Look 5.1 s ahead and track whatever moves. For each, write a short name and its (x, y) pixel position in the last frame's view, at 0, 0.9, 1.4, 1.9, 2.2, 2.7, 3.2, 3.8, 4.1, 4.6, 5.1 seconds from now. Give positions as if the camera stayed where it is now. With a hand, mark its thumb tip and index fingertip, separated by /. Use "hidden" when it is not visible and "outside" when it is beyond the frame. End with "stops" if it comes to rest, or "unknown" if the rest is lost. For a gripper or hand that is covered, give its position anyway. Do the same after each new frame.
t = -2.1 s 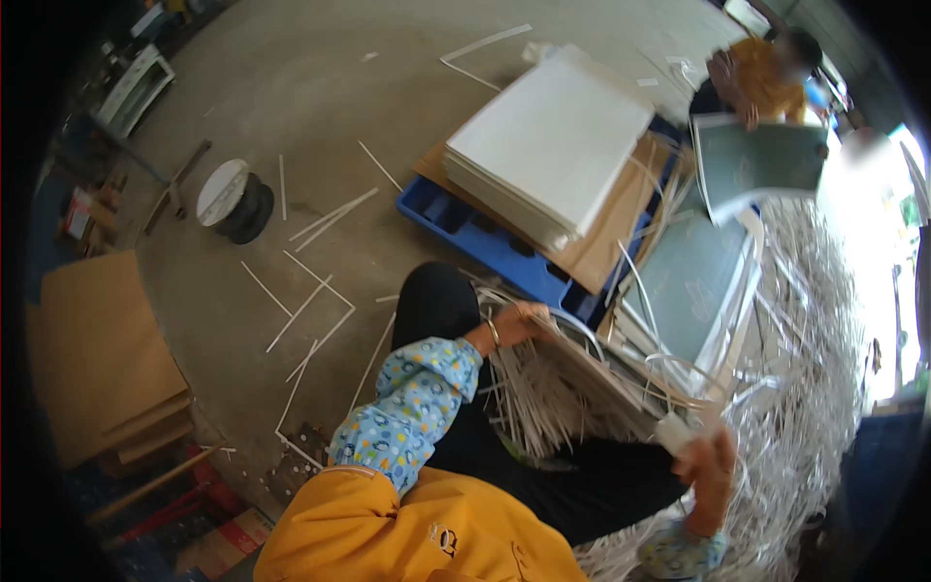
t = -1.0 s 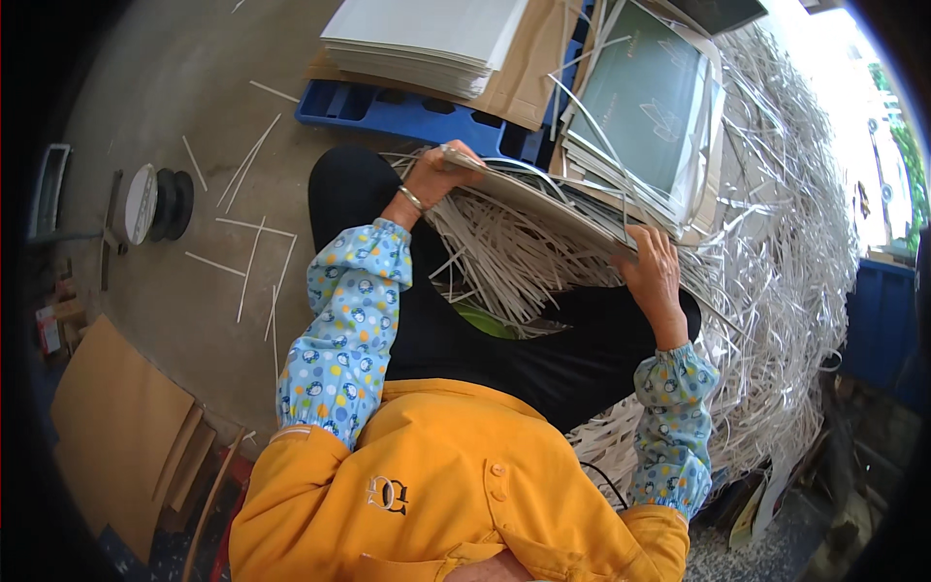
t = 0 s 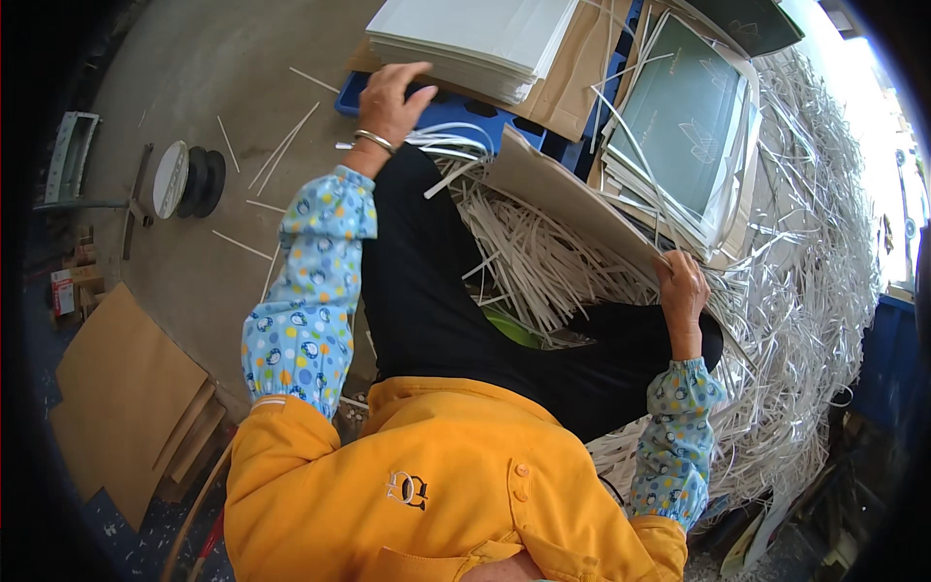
bundle of green-and-white cardboard sheets: (585, 208) (587, 217) (592, 215) (599, 214) (580, 201) (620, 230) (610, 232) (694, 180) (690, 154) (554, 200) (565, 200)
left hand: (431, 86)/(425, 66) (528, 148)/(522, 136) (538, 145)/(526, 131) (511, 127)/(510, 114) (547, 126)/(540, 93) (605, 198)/(609, 197) (633, 220)/(637, 220) (588, 120)/(595, 110) (602, 113)/(605, 103) (637, 215)/(636, 214) (519, 143)/(523, 140)
right hand: (656, 261)/(667, 265) (656, 259)/(665, 260) (656, 258)/(664, 258) (675, 268)/(687, 270) (646, 241)/(662, 241) (741, 289)/(756, 289) (757, 305)/(744, 292) (669, 338)/(680, 333) (720, 330)/(721, 325) (666, 252)/(677, 249) (627, 218)/(637, 216)

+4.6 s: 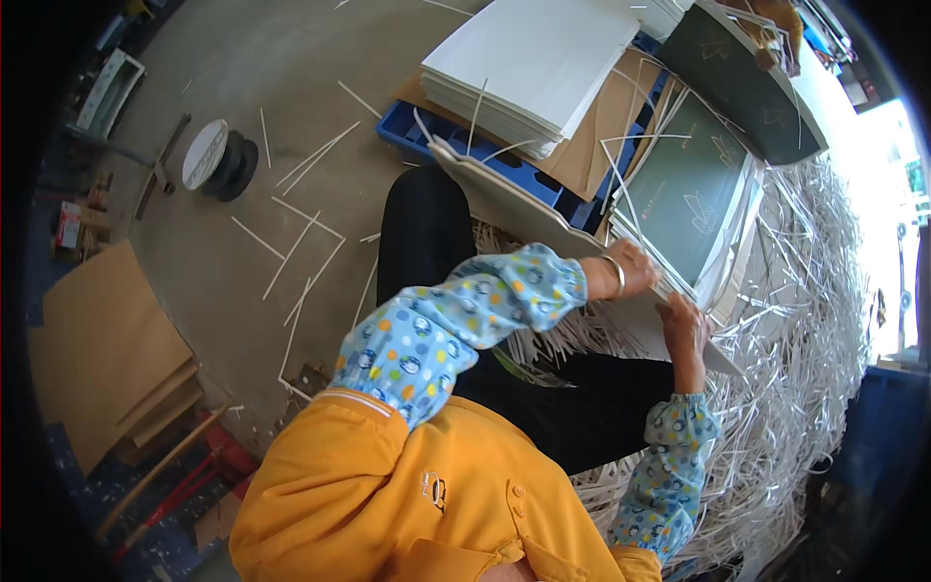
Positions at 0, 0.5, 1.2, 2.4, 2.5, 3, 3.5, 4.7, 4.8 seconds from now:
bundle of green-and-white cardboard sheets: (567, 250) (577, 251) (742, 197) (820, 275) (803, 255) (772, 136) (693, 86) (690, 51) (721, 65)
thin white paper strip: hidden hidden (474, 110) (402, 184) (356, 255) hidden hidden hidden hidden
left hand: (639, 272)/(639, 271) (546, 194)/(550, 192) (559, 127)/(536, 108) (349, 252)/(341, 247) (352, 281)/(336, 268) (588, 105)/(556, 84) (560, 23)/(557, 1) (556, 38)/(544, 21) (595, 15)/outside
right hand: (662, 308)/(673, 306) (631, 274)/(639, 273) (821, 336)/(829, 318) (843, 381)/(849, 371) (847, 372)/(852, 363) (830, 277)/(834, 270) (731, 186)/(735, 177) (721, 187)/(730, 180) (763, 195)/(773, 191)

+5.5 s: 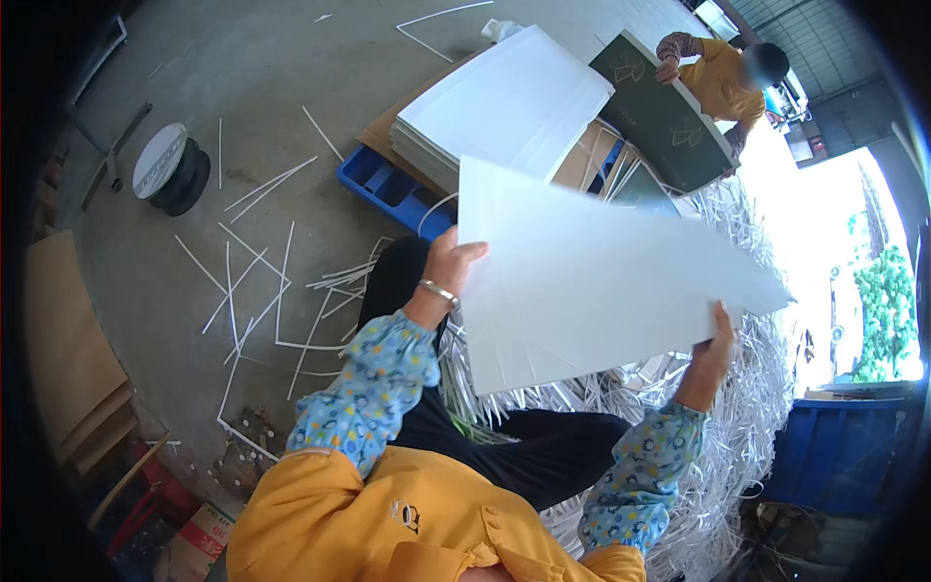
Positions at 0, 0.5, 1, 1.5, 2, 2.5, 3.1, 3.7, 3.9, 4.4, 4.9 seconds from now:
bundle of green-and-white cardboard sheets: (596, 276) (549, 127) (514, 110) stops
bundle of green-and-white cardboard sheets: (643, 189) (643, 189) (643, 189) (643, 189) (643, 189) (643, 189) (643, 189) (663, 295) (665, 296) (657, 298) (676, 306)
left hand: (483, 245)/(487, 234) (426, 137)/(420, 121) (460, 150)/(451, 151) (449, 199)/(433, 179) (389, 302)/(393, 296) (542, 269)/(538, 264) (544, 269)/(535, 257) (561, 265)/(553, 258) (585, 257)/(581, 255) (547, 278)/(539, 261) (583, 275)/(578, 265)
right hand: (720, 308)/(722, 303) (701, 139)/(695, 132) (532, 193)/(542, 187) (542, 228)/(545, 228) (593, 353)/(590, 353) (537, 364)/(544, 360) (550, 363)/(558, 359) (549, 364)/(559, 358) (556, 362)/(561, 359) (561, 360)/(563, 358) (555, 358)/(564, 352)

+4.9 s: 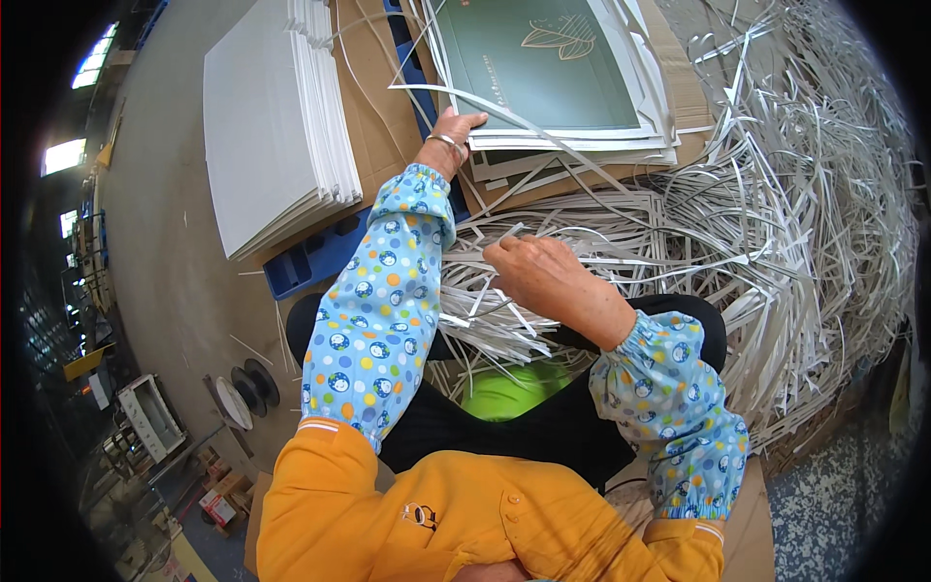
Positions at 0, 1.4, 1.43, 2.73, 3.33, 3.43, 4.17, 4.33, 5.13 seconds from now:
bundle of green-and-white cardboard sheets: (535, 55) (452, 217) (451, 220) (434, 224) (502, 213) (509, 217) (517, 230) (518, 210) (518, 221)
left hand: (485, 112)/(474, 106) (459, 337)/(444, 302) (456, 332)/(441, 304) (300, 282)/(294, 271) (392, 261)/(382, 245) (405, 261)/(394, 242) (421, 253)/(406, 231) (435, 241)/(421, 224) (422, 240)/(420, 232)
right hand: (499, 279)/(504, 261) (543, 250)/(550, 237) (538, 257)/(545, 243) (640, 207)/(679, 199) (644, 182)/(647, 177) (621, 187)/(626, 183) (404, 272)/(399, 256) (390, 278)/(399, 268) (393, 286)/(404, 276)

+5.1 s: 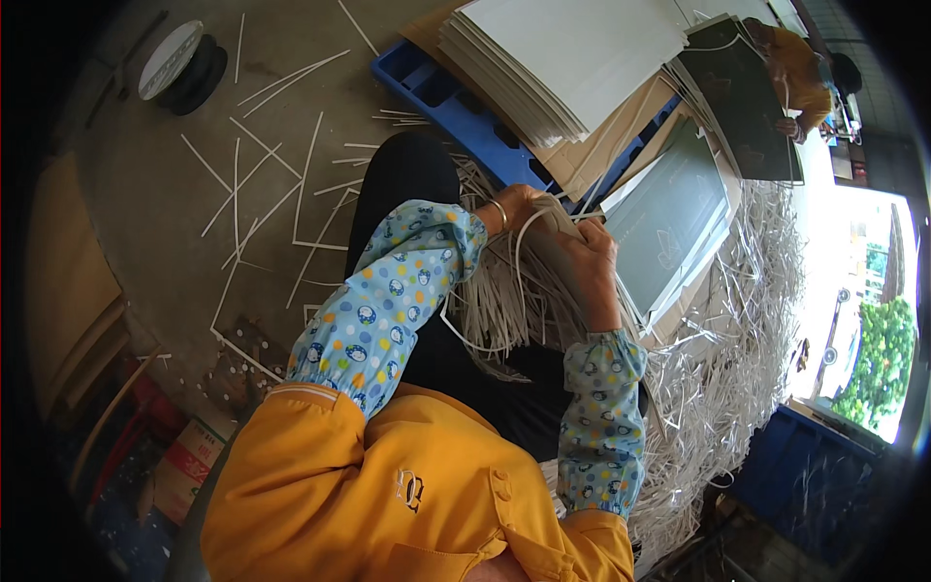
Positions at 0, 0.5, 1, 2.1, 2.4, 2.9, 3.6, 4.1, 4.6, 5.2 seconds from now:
bundle of green-and-white cardboard sheets: (604, 284) (601, 288) (594, 279) (583, 283) (580, 285) (582, 305) (564, 263) (591, 289) (593, 301) (587, 277)
bunch of cardboard edge trimmings: (564, 226) (554, 228) (551, 227) (552, 235) (549, 231) (551, 248) (588, 259) (768, 478) hidden hidden
left hand: (526, 213)/(529, 208) (538, 219)/(533, 215) (529, 223)/(529, 219) (539, 231)/(532, 221) (540, 227)/(532, 220) (540, 232)/(532, 230) (538, 226)/(541, 211) (525, 191)/(540, 195) (535, 213)/(537, 197) (573, 158)/(563, 168)
right hand: (563, 235)/(572, 240) (553, 248)/(565, 253) (547, 241)/(563, 241) (555, 259)/(568, 262) (555, 259)/(568, 262) (552, 274)/(569, 277) (595, 285)/(596, 287) (785, 489)/(795, 487) (676, 453)/(706, 436) (618, 332)/(626, 336)

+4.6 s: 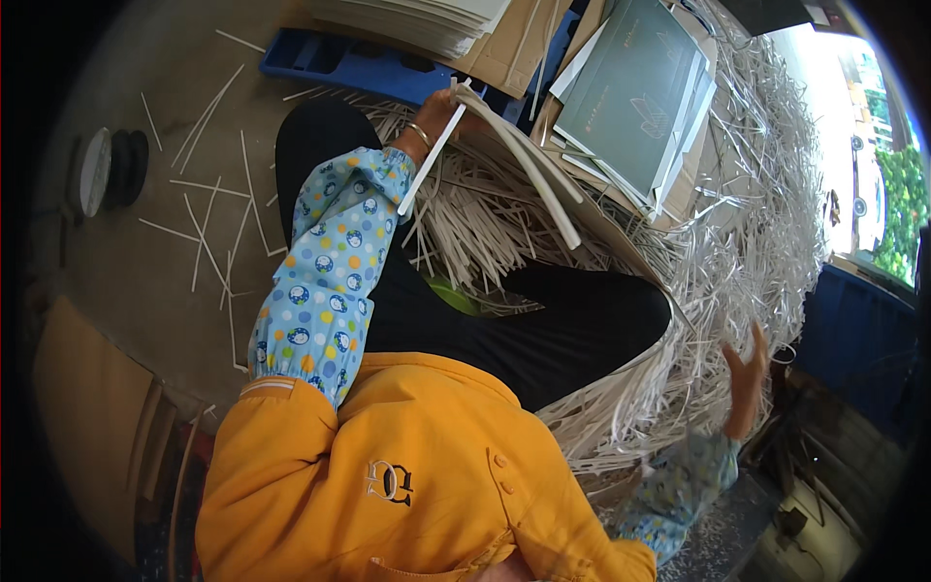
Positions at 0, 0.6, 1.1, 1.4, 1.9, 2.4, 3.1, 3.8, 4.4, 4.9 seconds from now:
bundle of green-and-white cardboard sheets: (575, 196) (554, 172) (541, 148) (548, 165) (562, 174) (568, 181) (581, 185) (614, 169) (636, 31) (523, 122)
left hand: (474, 125)/(470, 108) (480, 51)/(477, 66) (343, 127)/(331, 113) (347, 24)/(334, 16) (484, 52)/(457, 42) (576, 148)/(592, 116) (580, 161)/(590, 161) (584, 132)/(587, 126) outside (595, 124)/(602, 118)
right hand: (721, 346)/(749, 321) (616, 223)/(627, 225) (625, 218)/(638, 223) (615, 217)/(631, 223) (617, 213)/(635, 219) (578, 180)/(595, 177) (669, 267)/(691, 254) (580, 288)/(588, 277) (701, 272)/(715, 266) (635, 161)/(652, 157)

